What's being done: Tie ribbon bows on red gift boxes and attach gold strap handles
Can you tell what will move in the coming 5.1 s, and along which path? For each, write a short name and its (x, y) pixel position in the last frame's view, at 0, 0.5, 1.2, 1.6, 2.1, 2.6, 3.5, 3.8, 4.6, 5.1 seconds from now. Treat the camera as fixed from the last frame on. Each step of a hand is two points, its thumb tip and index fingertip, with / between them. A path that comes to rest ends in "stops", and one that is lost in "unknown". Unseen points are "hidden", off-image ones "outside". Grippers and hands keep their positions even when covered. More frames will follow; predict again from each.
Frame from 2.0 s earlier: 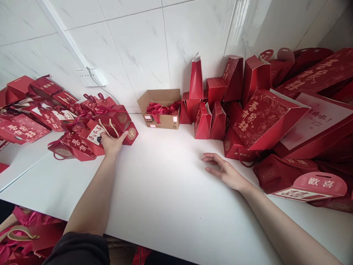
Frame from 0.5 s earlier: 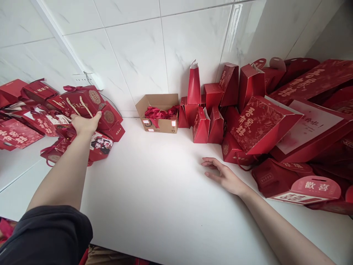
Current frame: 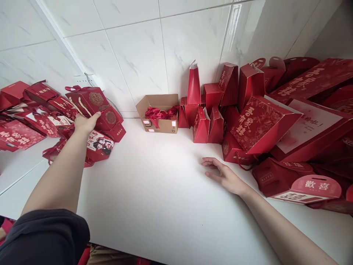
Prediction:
open brown cardboard box: (160, 115) (160, 115) (160, 115) (160, 115) (160, 115) (160, 115) (160, 115) (160, 115) (157, 113) (171, 151)
bunch of red satin ribbons: (160, 114) (160, 114) (160, 114) (160, 114) (160, 114) (160, 114) (160, 114) (160, 114) (160, 112) (179, 157)
red strap handle: hidden hidden hidden hidden hidden (170, 106) (211, 125) (220, 130) (241, 115) (217, 151)
right hand: (207, 173)/(204, 161) (207, 172)/(203, 160) (206, 170)/(202, 159) (206, 170)/(202, 160) (206, 170)/(202, 162) (207, 170)/(202, 162) (207, 135)/(205, 138) (215, 136)/(216, 142) (234, 125)/(223, 129) (214, 153)/(205, 142)

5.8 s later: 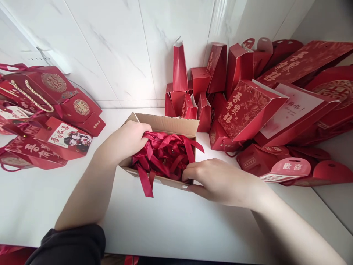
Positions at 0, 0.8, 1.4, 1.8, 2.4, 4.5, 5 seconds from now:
open brown cardboard box: (160, 152) (162, 154) (162, 154) (162, 154) (162, 154) (134, 124) (139, 106)
bunch of red satin ribbons: (163, 155) (159, 151) (160, 152) (161, 153) (173, 161) (142, 124) (143, 106)
gold strap handle: hidden hidden hidden hidden (184, 116) (307, 98) (347, 88)
left hand: (145, 138)/(147, 143) (146, 133)/(145, 142) (153, 132)/(160, 135) (157, 137)/(165, 140) (162, 153)/(176, 161) (131, 142)/(136, 149) (137, 123)/(140, 120)
right hand: (189, 185)/(193, 189) (187, 160)/(177, 162) (174, 165)/(179, 168) (177, 168)/(177, 174) (196, 137)/(203, 112) (330, 80)/(306, 95) outside

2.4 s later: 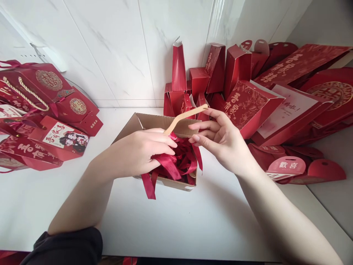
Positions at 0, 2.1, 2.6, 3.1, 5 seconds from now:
open brown cardboard box: (160, 152) (132, 123) (137, 106) (129, 105) (142, 101)
bunch of red satin ribbons: (174, 160) (141, 124) (141, 106) (134, 105) (145, 101)
gold strap handle: (184, 116) (305, 97) (340, 89) hidden (206, 180)
red gift box with pink front panel: (290, 114) (290, 114) (290, 114) (290, 114) (183, 145)
left hand: (162, 152)/(176, 161) (130, 141)/(135, 149) (136, 123)/(138, 120) (140, 120)/(140, 117) (184, 163)/(165, 135)
right hand: (196, 137)/(202, 111) (325, 81)/(304, 95) outside unknown

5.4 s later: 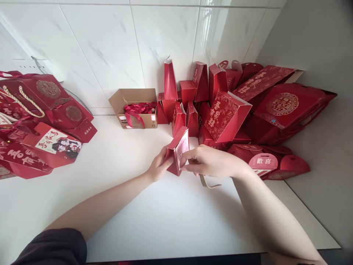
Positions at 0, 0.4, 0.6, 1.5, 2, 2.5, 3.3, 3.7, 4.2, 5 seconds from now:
gold strap handle: (206, 184) (195, 165) (191, 162) (198, 176) (176, 168) (168, 166) (166, 167) (168, 170) (171, 176) (176, 177)
red gift box with pink front panel: (179, 151) (175, 149) (175, 148) (174, 142) (176, 135) stops
left hand: (174, 157)/(176, 146) (153, 144)/(159, 138) (173, 159)/(165, 138) (170, 154)/(162, 136) (170, 157)/(171, 151) (169, 150)/(170, 152) (168, 152)/(171, 151) (169, 156)/(172, 154) (169, 161)/(170, 160) (170, 162)/(170, 162)
right hand: (188, 168)/(184, 175) (197, 154)/(190, 158) (196, 145)/(188, 148) (184, 161)/(180, 163) (175, 156)/(174, 158) (172, 153)/(169, 149) (174, 154)/(174, 153) (175, 156)/(174, 155) (175, 159)/(173, 160) (176, 161)/(174, 162)

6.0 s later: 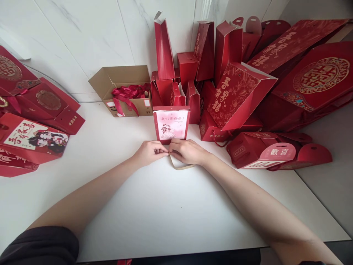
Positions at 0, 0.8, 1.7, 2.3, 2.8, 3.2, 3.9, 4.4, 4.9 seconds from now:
gold strap handle: (176, 168) (173, 168) (172, 165) (173, 167) (172, 164) (171, 154) (168, 160) stops
left hand: (167, 154)/(167, 153) (167, 161)/(164, 156) (166, 155)/(163, 151) (166, 155)/(164, 153) (166, 152)/(164, 149) (166, 148)/(166, 146) (163, 147)/(162, 152) (163, 149)/(162, 153) (161, 149)/(161, 152)
right hand: (172, 153)/(171, 153) (168, 158)/(166, 156) (171, 153)/(168, 151) (171, 151)/(168, 152) (170, 150)/(169, 150) (171, 146)/(171, 146) (170, 150)/(168, 146) stops

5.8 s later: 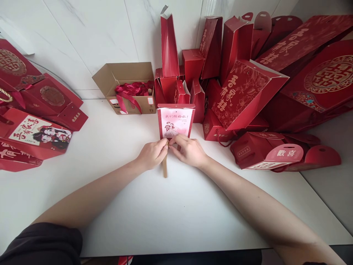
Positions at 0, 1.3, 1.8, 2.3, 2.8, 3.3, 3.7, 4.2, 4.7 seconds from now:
gold strap handle: (165, 163) (164, 161) (161, 159) stops
red gift box with pink front panel: (176, 121) (176, 121) (176, 121) (176, 121) (176, 121) (172, 126) (168, 131) (161, 134) (164, 133)
left hand: (166, 146)/(165, 151) (170, 143)/(172, 150) (171, 143)/(170, 147) (171, 148)/(168, 151) (165, 140)/(163, 142) (162, 138)/(156, 115) (159, 137)/(163, 119) (148, 133)/(153, 131) (148, 130)/(153, 130)
right hand: (172, 147)/(171, 146) (172, 145)/(168, 143) (173, 144)/(170, 143) (177, 150)/(176, 148) (187, 133)/(186, 129) (184, 131)/(185, 115) (185, 135)/(173, 126) (182, 141)/(172, 135) (179, 144)/(177, 143)

